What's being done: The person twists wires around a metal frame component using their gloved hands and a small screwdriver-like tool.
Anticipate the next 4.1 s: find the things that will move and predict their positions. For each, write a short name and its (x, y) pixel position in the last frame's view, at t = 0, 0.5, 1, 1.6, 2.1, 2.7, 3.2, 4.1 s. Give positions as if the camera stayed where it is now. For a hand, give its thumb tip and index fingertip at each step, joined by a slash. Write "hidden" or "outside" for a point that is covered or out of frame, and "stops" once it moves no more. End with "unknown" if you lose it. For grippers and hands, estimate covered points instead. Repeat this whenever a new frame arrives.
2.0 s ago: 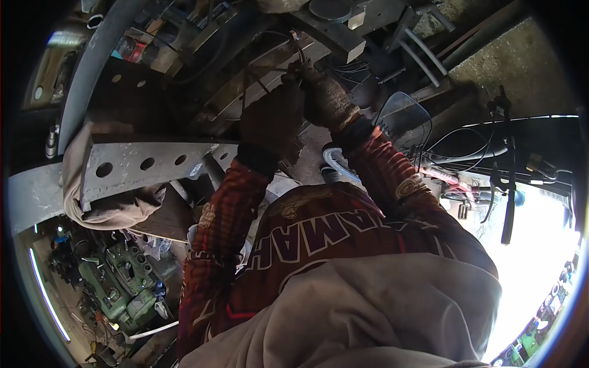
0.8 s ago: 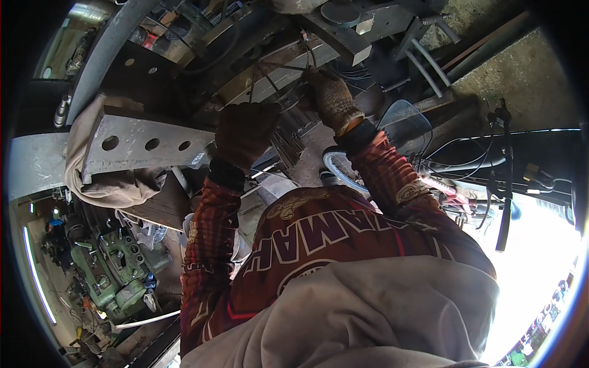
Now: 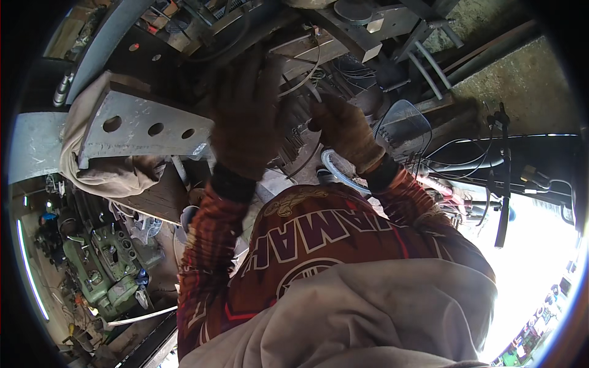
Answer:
thin metal rod: (318, 143) (329, 72) (334, 67) (229, 149) (172, 212) hidden hidden hidden
left hand: (295, 96)/(290, 66) (294, 121)/(297, 108) (319, 126)/(317, 117) (280, 149)/(281, 138) (192, 258)/(191, 251) (199, 241)/(188, 240) (254, 149)/(240, 122) (264, 122)/(252, 84)
right hand: (313, 107)/(311, 107) (324, 77)/(312, 83) (332, 81)/(323, 80) (302, 112)/(297, 99) (249, 167)/(251, 161) (272, 178)/(269, 169) (309, 139)/(307, 146) (315, 122)/(319, 121)

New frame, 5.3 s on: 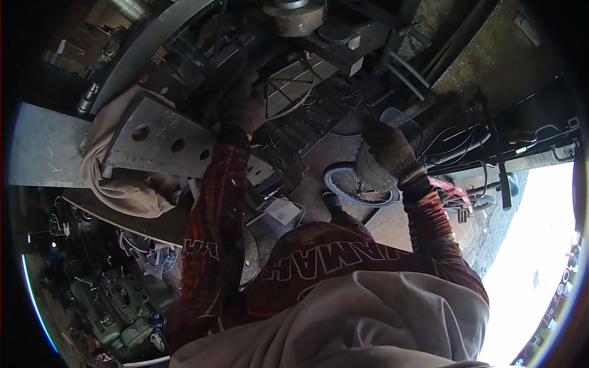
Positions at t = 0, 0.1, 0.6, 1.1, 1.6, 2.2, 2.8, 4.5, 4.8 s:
thin metal rod: (339, 94) (336, 90) (336, 87) (323, 96) (316, 90) (316, 93) (312, 82) (300, 64) (309, 80)
left hand: (262, 89)/(252, 78) (255, 89)/(247, 83) (261, 89)/(253, 88) (261, 89)/(253, 88) (260, 87)/(252, 84) (264, 92)/(257, 87) (262, 93)/(255, 90) (260, 97)/(255, 96) (294, 95)/(284, 79)
right hand: (369, 142)/(363, 129) (370, 134)/(363, 123) (376, 141)/(366, 128) (346, 123)/(329, 131) (321, 136)/(313, 120) (286, 139)/(287, 123) (297, 105)/(297, 101) (299, 95)/(300, 85) (333, 95)/(327, 89)

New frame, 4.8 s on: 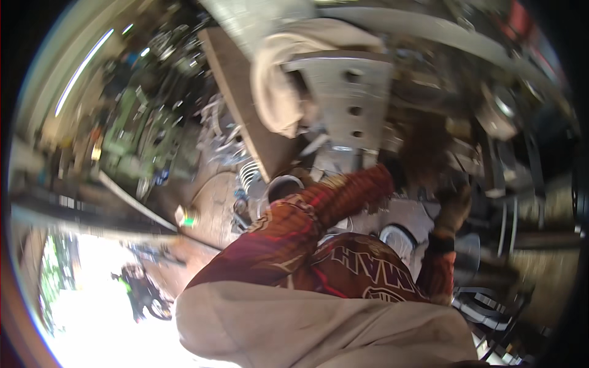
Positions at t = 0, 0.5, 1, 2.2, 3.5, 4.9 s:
thin metal rod: (459, 165) (449, 199) (433, 239) (467, 179) (434, 172) (444, 172)
left hand: (446, 167)/(451, 149) (416, 192)/(410, 187) (448, 212)/(460, 201) (438, 220)/(435, 211) (416, 190)/(426, 184) (432, 178)/(448, 167)
right hand: (459, 189)/(459, 180) (435, 214)/(444, 199) (439, 222)/(441, 216) (455, 202)/(448, 199) (463, 169)/(449, 159) (458, 168)/(453, 160)

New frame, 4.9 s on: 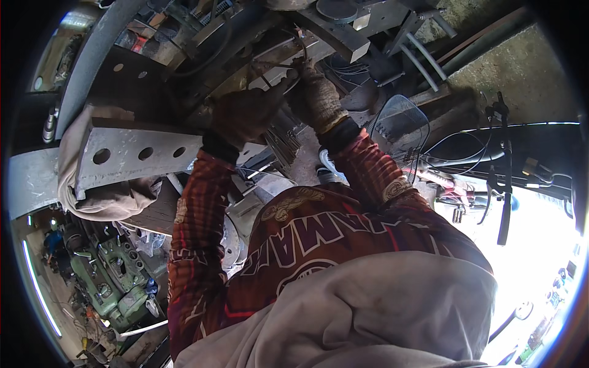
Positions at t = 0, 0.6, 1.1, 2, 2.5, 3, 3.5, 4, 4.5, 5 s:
thin metal rod: (292, 85) (301, 77) (301, 68) (300, 88) (299, 97) (306, 108) (314, 74) (324, 70) (322, 69) (235, 140)
left hand: (282, 104)/(288, 79) (301, 98)/(297, 72) (304, 92)/(296, 72) (286, 108)/(287, 94) (285, 115)/(284, 107) (289, 128)/(291, 118) (316, 137)/(307, 103) (296, 127)/(294, 107) (307, 136)/(308, 127) (281, 133)/(280, 118)
right hand: (308, 65)/(296, 64) (299, 78)/(292, 73) (295, 80)/(293, 68) (305, 72)/(300, 63) (305, 72)/(306, 68) (308, 81)/(308, 60) (314, 100)/(310, 100) (316, 88)/(308, 92) (324, 91)/(317, 91) (294, 103)/(291, 86)

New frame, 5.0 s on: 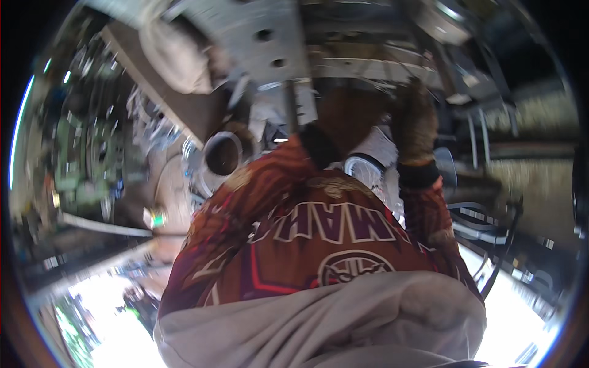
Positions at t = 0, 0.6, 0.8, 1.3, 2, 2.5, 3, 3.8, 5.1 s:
thin metal rod: (331, 92) (206, 119) (200, 126) (192, 145) hidden hidden hidden hidden hidden
left hand: (373, 113)/(379, 102) (201, 184)/(208, 176) (196, 188)/(202, 179) (197, 189)/(204, 178) (210, 184)/(211, 172) (199, 181)/(197, 172) (366, 73)/(376, 55) (361, 70)/(374, 48) (380, 60)/(376, 39)
right hand: (397, 99)/(405, 86) (318, 129)/(314, 124) (295, 139)/(293, 132) (298, 154)/(300, 148) (295, 163)/(295, 156) (321, 180)/(322, 166) (354, 143)/(350, 146) (366, 127)/(368, 131) (401, 172)/(399, 157)

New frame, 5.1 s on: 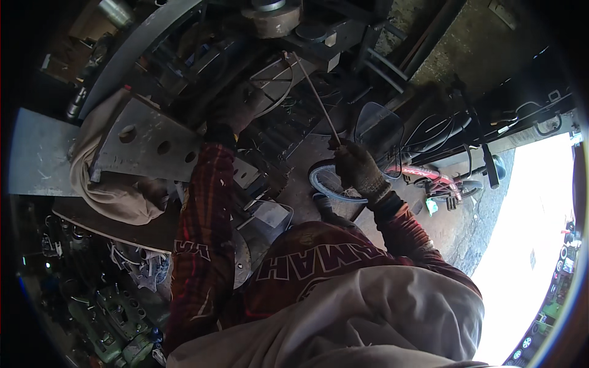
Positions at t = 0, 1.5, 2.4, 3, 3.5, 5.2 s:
thin metal rod: (318, 98) (314, 85) (295, 90) (298, 86) (296, 77) (280, 60)
left hand: (256, 92)/(242, 78) (245, 82)/(236, 88) (251, 83)/(242, 91) (249, 86)/(237, 88) stops
right hand: (337, 156)/(328, 147) (355, 132)/(342, 115) (285, 124)/(280, 122) (305, 108)/(293, 112) (289, 121)/(283, 105) (278, 104)/(273, 96)

